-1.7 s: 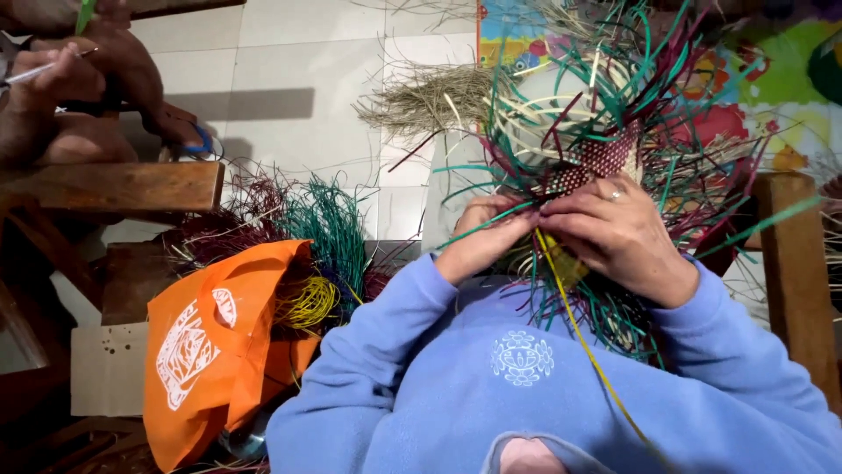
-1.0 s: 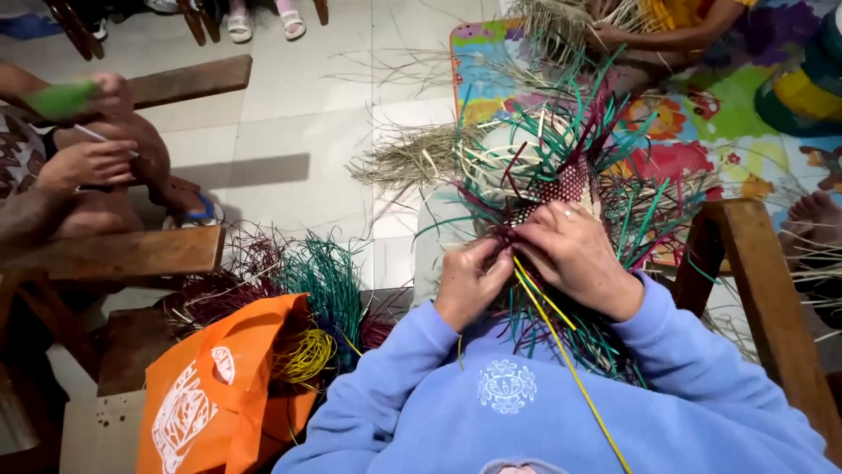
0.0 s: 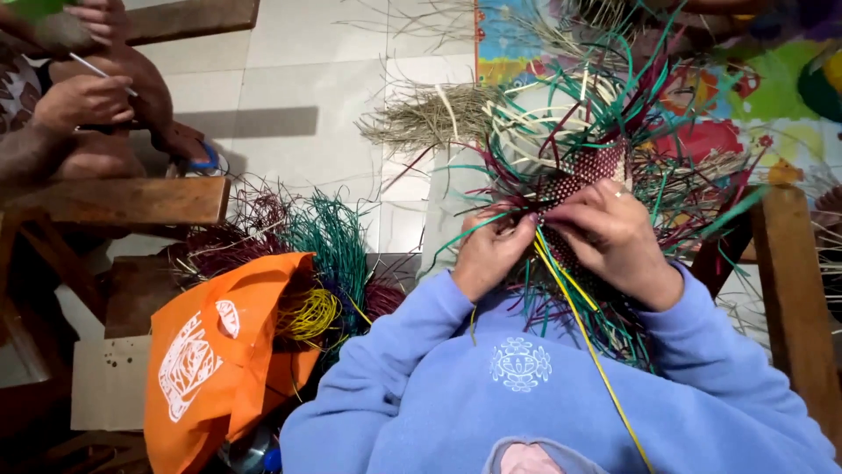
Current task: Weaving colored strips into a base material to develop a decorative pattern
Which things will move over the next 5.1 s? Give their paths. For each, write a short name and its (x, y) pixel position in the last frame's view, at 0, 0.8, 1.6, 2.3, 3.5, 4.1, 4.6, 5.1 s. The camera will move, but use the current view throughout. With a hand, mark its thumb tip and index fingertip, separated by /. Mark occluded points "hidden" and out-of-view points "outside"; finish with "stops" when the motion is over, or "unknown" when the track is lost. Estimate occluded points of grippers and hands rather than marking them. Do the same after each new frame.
maroon and cream woven piece with loose colored strips: (579, 194) (575, 192) (579, 194) (581, 198) (597, 177) (593, 194) stops
left hand: (538, 215)/(533, 214) (542, 225)/(535, 215) (537, 229)/(525, 215) (544, 230)/(540, 224) (573, 194)/(559, 188) (550, 220)/(541, 210) (548, 232)/(540, 227) (544, 224)/(550, 211)
right hand: (552, 221)/(551, 217) (548, 217)/(543, 207) (544, 220)/(544, 216) (564, 269)/(563, 262) (559, 211)/(570, 198) (560, 223)/(555, 212) (561, 227)/(554, 218) (554, 235)/(558, 228)

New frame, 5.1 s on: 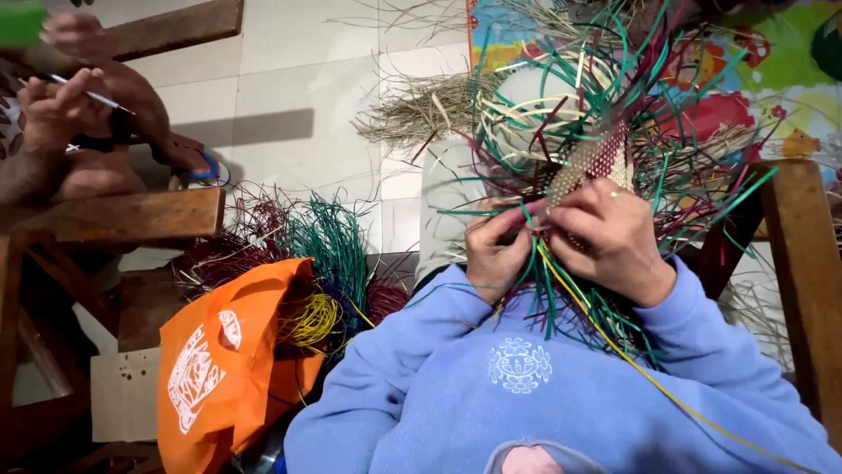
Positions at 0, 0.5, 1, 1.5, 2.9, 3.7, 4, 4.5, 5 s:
left hand: (534, 218)/(539, 204) (538, 210)/(527, 203) (519, 212)/(518, 204) (506, 213)/(510, 219) (534, 213)/(535, 207) (526, 213)/(523, 214) (528, 219)/(529, 215) (544, 215)/(539, 210) (538, 209)/(535, 203)
right hand: (544, 230)/(548, 222) (477, 308)/(483, 304) (812, 355)/(797, 363) (555, 229)/(554, 204) (548, 227)/(539, 227) (542, 214)/(540, 209) (542, 221)/(537, 218) (550, 208)/(540, 214) (545, 206)/(540, 201)

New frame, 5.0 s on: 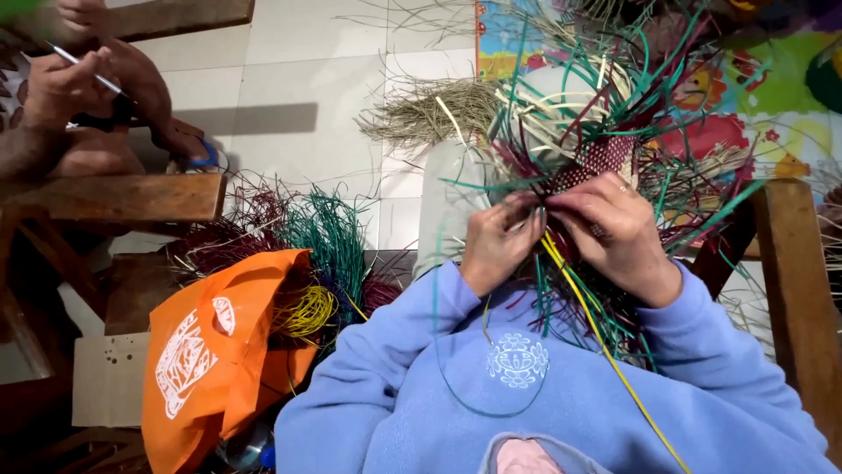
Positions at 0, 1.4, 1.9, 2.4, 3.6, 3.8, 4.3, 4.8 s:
maroon and cream woven piece with loose colored strips: (587, 184) (590, 192) (590, 205) (592, 193) stops
right hand: (555, 208)/(550, 203) (562, 247)/(566, 237) (694, 309)/(696, 293) (558, 228)/(563, 209) (567, 221)/(572, 219) (565, 227)/(568, 220) (557, 224)/(561, 204) (565, 222)/(564, 205)

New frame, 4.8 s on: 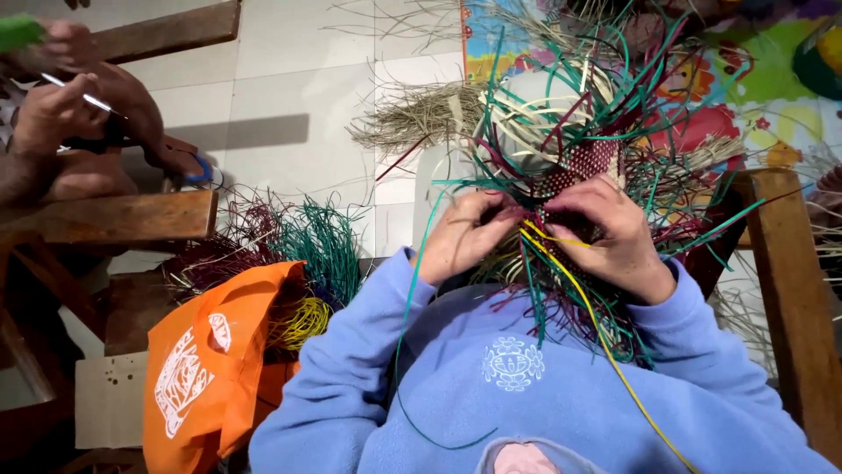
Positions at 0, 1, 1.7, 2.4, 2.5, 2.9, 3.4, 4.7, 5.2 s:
left hand: (523, 218)/(521, 206) (525, 220)/(526, 216) (523, 218)/(528, 213) (530, 224)/(527, 220) (529, 227)/(525, 223) (533, 222)/(529, 214) (538, 220)/(520, 236) (539, 222)/(536, 213) (545, 207)/(538, 211)
right hand: (549, 223)/(546, 206) (535, 216)/(531, 209) (545, 235)/(538, 230) (535, 213)/(537, 207) (534, 218)/(535, 212) (556, 236)/(544, 233) (541, 218)/(538, 212) (549, 216)/(541, 203) (535, 265)/(527, 258)

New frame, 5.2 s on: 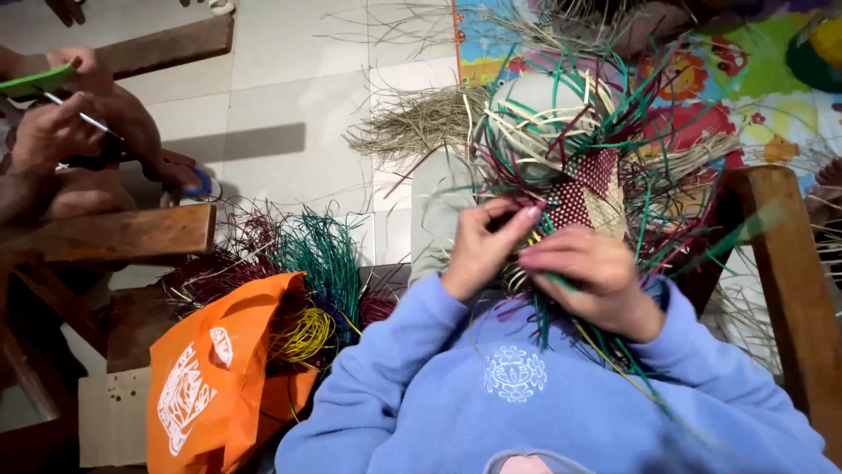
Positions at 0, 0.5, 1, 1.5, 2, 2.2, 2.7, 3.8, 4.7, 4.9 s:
maroon and cream woven piece with loose colored strips: (579, 204) (581, 206) (576, 203) (578, 196) (583, 210) (575, 197) (569, 194) stops
left hand: (540, 212)/(534, 216) (528, 218)/(513, 220) (528, 223)/(526, 224) (531, 222)/(530, 228) (527, 219)/(520, 226) (521, 222)/(517, 228) (520, 218)/(526, 215) (523, 215)/(521, 209) (521, 227)/(518, 221) (517, 213)/(516, 214)
right hand: (532, 271)/(524, 265) (572, 226)/(561, 220) (552, 233)/(547, 215) (551, 217)/(539, 212) (565, 235)/(564, 196) (536, 220)/(527, 211) (538, 234)/(531, 227) (541, 232)/(533, 229) (527, 227)/(527, 220) (537, 242)/(537, 235)

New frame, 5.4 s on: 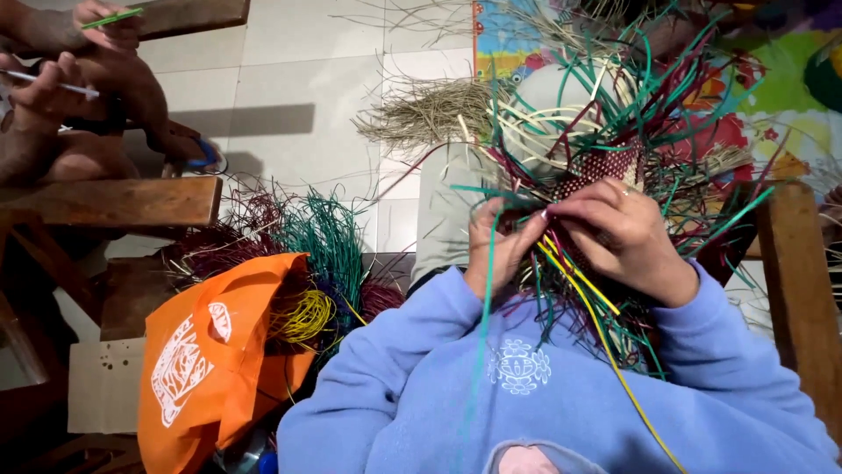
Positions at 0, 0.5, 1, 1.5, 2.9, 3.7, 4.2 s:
left hand: (551, 216)/(538, 204) (548, 215)/(548, 198) (547, 215)/(533, 209) (529, 212)/(520, 208) (547, 218)/(544, 217) (544, 212)/(544, 216) (545, 222)/(528, 236)
right hand: (565, 220)/(553, 211) (561, 226)/(558, 216) (521, 272)/(503, 270) (565, 219)/(554, 206) (553, 212)/(549, 208) (564, 231)/(553, 226) (564, 218)/(552, 216)

